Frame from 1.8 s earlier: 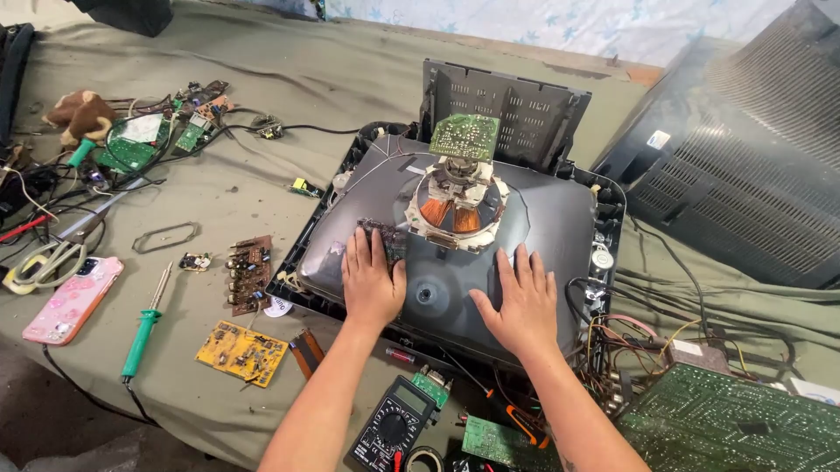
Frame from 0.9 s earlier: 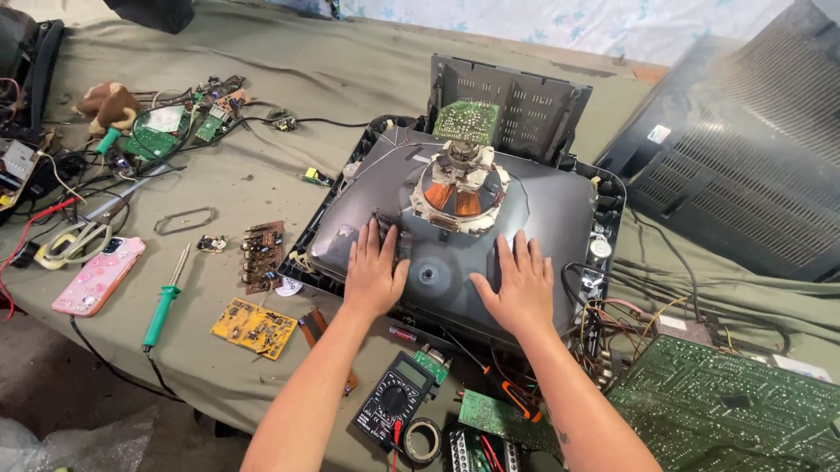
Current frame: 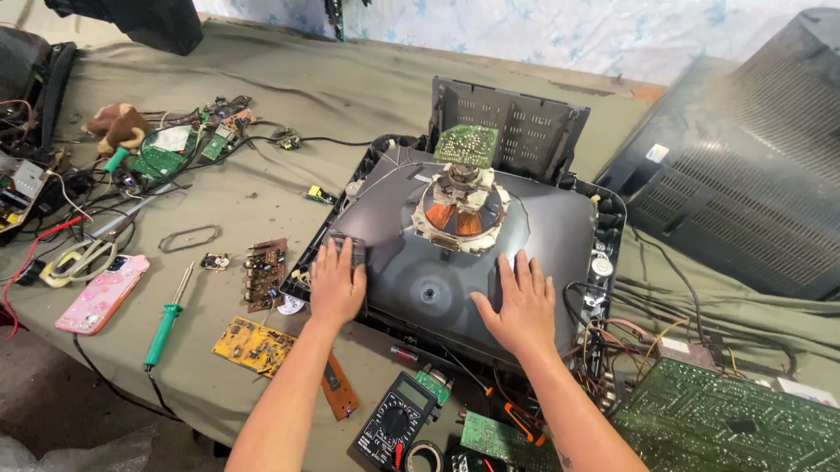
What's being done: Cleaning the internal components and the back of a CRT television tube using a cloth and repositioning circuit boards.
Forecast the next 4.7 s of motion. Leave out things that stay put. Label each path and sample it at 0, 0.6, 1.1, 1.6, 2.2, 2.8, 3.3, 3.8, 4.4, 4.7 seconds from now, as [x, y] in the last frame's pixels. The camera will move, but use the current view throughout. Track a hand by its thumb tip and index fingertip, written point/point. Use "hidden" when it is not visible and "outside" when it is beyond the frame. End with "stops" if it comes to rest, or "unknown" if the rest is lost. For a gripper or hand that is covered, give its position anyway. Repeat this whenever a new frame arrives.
dark grey cleaning cloth: [346, 250] [374, 210] [365, 255] [381, 242] [398, 195] [377, 167] [389, 152] [380, 167] [342, 198] [328, 221]
left hand: [362, 267]/[349, 241] [393, 223]/[379, 201] [382, 277]/[366, 247] [396, 263]/[384, 232] [407, 209]/[407, 191] [389, 176]/[385, 166] [395, 152]/[395, 144] [380, 161]/[382, 157] [336, 195]/[334, 183] [308, 217]/[299, 211]

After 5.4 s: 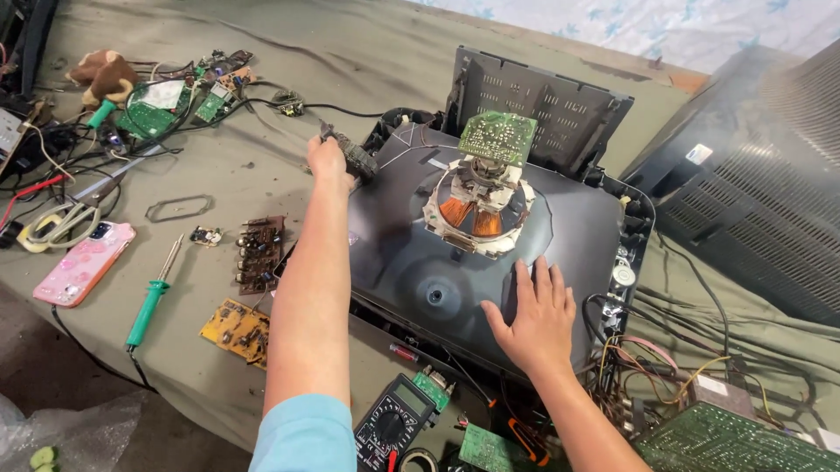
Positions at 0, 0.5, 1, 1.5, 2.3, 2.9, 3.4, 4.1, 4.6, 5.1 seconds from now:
dark grey cleaning cloth: [352, 156] [358, 124] [391, 200] [330, 223] [383, 233] [370, 185] [385, 246] [412, 310] [296, 289] [289, 287]
left hand: [329, 134]/[322, 135] [333, 94]/[336, 93] [402, 215]/[409, 200] [335, 236]/[334, 221] [402, 258]/[408, 237] [376, 199]/[367, 176] [402, 274]/[394, 241] [414, 324]/[417, 303] [301, 297]/[292, 287] [293, 279]/[286, 282]

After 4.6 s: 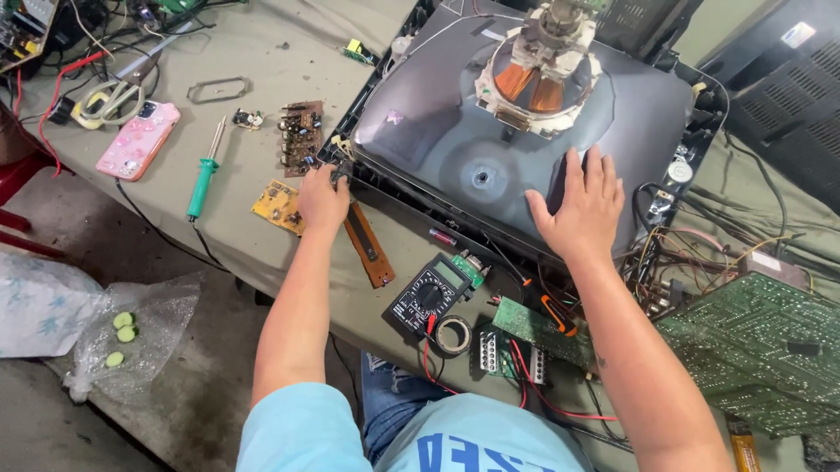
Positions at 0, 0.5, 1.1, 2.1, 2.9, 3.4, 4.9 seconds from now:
dark grey cleaning cloth: [339, 172] [331, 173] [317, 177] [334, 192] [347, 205] [358, 204] [379, 205]
left hand: [344, 180]/[335, 170] [335, 164]/[327, 168] [315, 152]/[309, 152] [335, 165]/[337, 161] [348, 183]/[349, 175] [352, 186]/[359, 174] [384, 179]/[374, 187]

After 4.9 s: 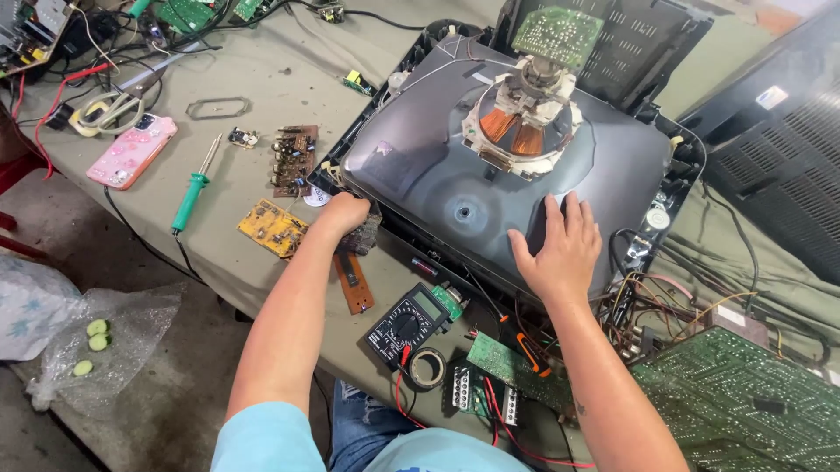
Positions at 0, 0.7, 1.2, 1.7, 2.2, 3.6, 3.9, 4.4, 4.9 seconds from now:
dark grey cleaning cloth: [364, 231] [327, 212] [348, 209] [350, 235] [357, 217] [381, 235] [397, 238] [373, 212] [366, 208]
left hand: [370, 206]/[360, 213] [342, 204]/[334, 185] [347, 223]/[356, 213] [355, 218]/[353, 217] [358, 217]/[363, 207] [375, 229]/[383, 219] [405, 233]/[396, 220] [373, 215]/[370, 204] [368, 209]/[365, 200]

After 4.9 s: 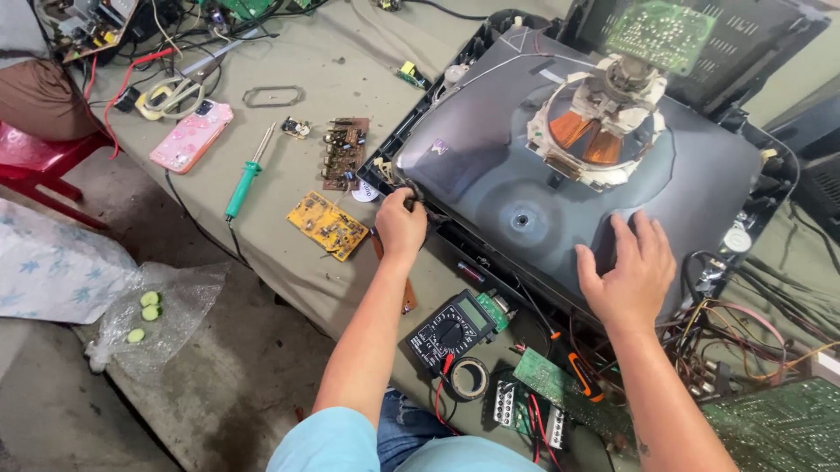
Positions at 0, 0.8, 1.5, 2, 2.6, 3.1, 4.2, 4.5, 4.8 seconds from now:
dark grey cleaning cloth: [413, 203] [442, 232] [509, 284] [486, 264] [514, 298] [525, 340] [632, 415] [578, 290] [533, 290]
left hand: [416, 204]/[414, 195] [437, 214]/[436, 207] [505, 280]/[507, 267] [486, 254]/[474, 235] [486, 307]/[497, 308] [502, 340]/[509, 345] [504, 283]/[501, 277] [485, 269]/[474, 253] [480, 274]/[467, 253]
right hand: [581, 247]/[618, 218] [580, 245]/[617, 217] [579, 246]/[615, 217] [581, 245]/[617, 217] [582, 245]/[618, 219] [493, 374]/[527, 322] [642, 422]/[644, 412] [582, 303]/[557, 293] [514, 304]/[527, 290]

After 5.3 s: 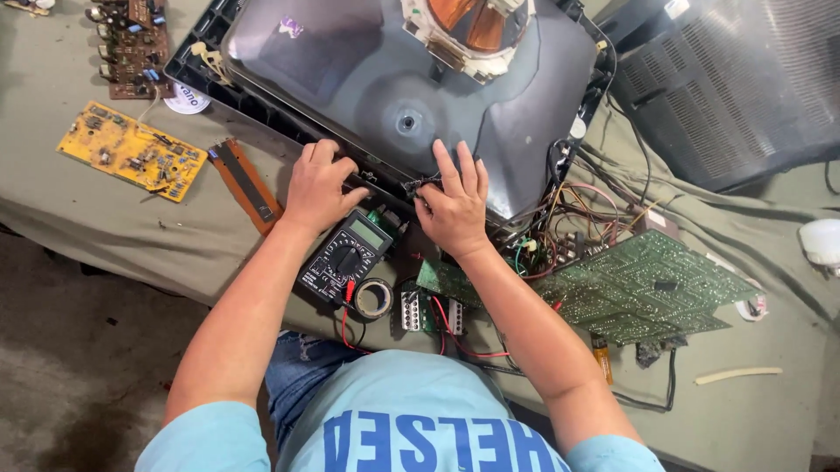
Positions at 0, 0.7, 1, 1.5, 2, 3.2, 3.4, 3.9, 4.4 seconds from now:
dark grey cleaning cloth: [423, 187] [398, 172] [420, 191] [391, 176] [376, 166] [415, 184] [457, 194] [488, 105] [457, 160]
right hand: [418, 194]/[424, 195] [390, 176]/[398, 179] [423, 194]/[432, 197] [394, 178]/[403, 182] [380, 172]/[390, 174] [421, 192]/[432, 187] [461, 204]/[470, 201] [463, 115]/[504, 82] [442, 174]/[477, 133]

